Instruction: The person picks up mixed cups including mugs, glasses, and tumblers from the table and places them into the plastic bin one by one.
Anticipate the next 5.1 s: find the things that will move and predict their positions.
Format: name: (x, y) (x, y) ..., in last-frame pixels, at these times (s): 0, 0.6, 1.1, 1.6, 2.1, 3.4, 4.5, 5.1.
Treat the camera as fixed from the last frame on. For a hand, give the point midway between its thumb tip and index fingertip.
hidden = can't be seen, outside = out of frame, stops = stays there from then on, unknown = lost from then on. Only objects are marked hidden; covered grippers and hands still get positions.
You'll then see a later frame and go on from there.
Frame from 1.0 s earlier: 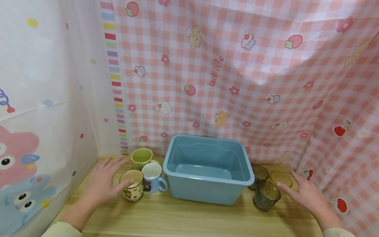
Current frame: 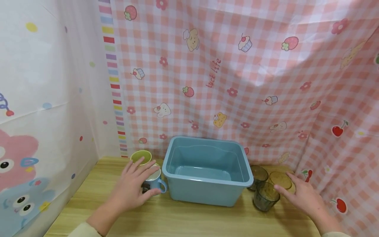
smoky gray transparent cup: (265, 197) (265, 197) (265, 197) (265, 197) (265, 197) (265, 195) (270, 191) (272, 186)
left hand: (161, 176) (168, 180) stops
right hand: (276, 175) (272, 178) (264, 184) (262, 187) (260, 187) (257, 185) (263, 179) (265, 175)

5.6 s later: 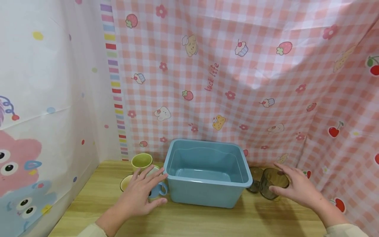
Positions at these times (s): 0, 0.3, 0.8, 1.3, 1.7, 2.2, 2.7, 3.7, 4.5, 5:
smoky gray transparent cup: (274, 184) (274, 182) (275, 179) (276, 173) (277, 170) (275, 163) (270, 159) (261, 155) (253, 156) (248, 156)
right hand: (266, 173) (267, 171) (268, 168) (270, 162) (270, 158) (269, 153) (264, 149) (254, 146) (247, 146) (243, 146)

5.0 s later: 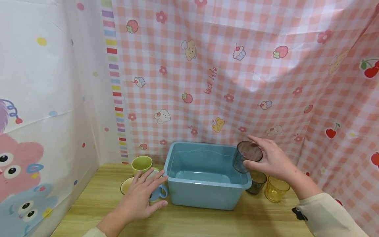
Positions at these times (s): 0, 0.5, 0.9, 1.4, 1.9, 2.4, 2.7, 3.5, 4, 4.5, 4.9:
smoky gray transparent cup: (247, 157) (243, 158) (239, 159) (232, 161) (226, 163) (219, 166) (215, 167) (209, 169) (203, 170) (200, 171) (198, 171)
right hand: (242, 147) (238, 148) (234, 149) (227, 151) (221, 153) (213, 155) (210, 157) (204, 160) (199, 161) (196, 162) (196, 162)

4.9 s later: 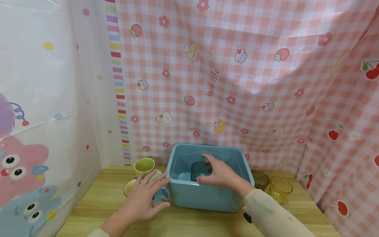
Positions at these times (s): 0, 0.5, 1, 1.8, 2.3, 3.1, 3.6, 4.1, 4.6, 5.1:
smoky gray transparent cup: (201, 172) (199, 173) (195, 174) (192, 175) (190, 177) stops
right hand: (198, 163) (197, 163) (193, 165) (190, 170) (189, 171) (191, 173) (191, 175) (192, 176) (194, 176) (192, 178)

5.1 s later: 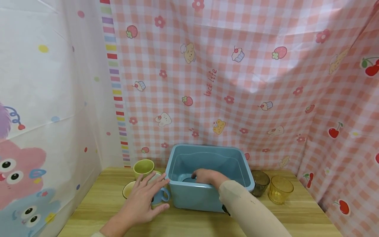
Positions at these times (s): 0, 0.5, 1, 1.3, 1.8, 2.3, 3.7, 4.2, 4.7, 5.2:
right hand: (191, 178) (185, 177) (185, 174) (185, 170) (189, 164) (194, 160) (218, 158) (241, 154) (260, 152) (270, 159)

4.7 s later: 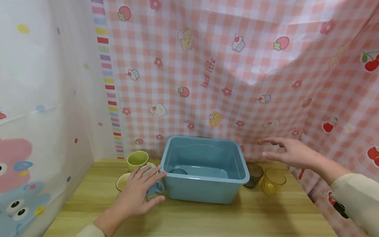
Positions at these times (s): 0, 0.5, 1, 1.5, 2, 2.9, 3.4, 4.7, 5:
amber transparent cup: (273, 182) (273, 182) (273, 182) (273, 182) (273, 182) (273, 182) (272, 182) (278, 180) (281, 179)
right hand: (257, 146) (265, 153) (263, 164) (263, 168) (264, 171) (267, 171) (266, 171) (273, 166) (274, 165)

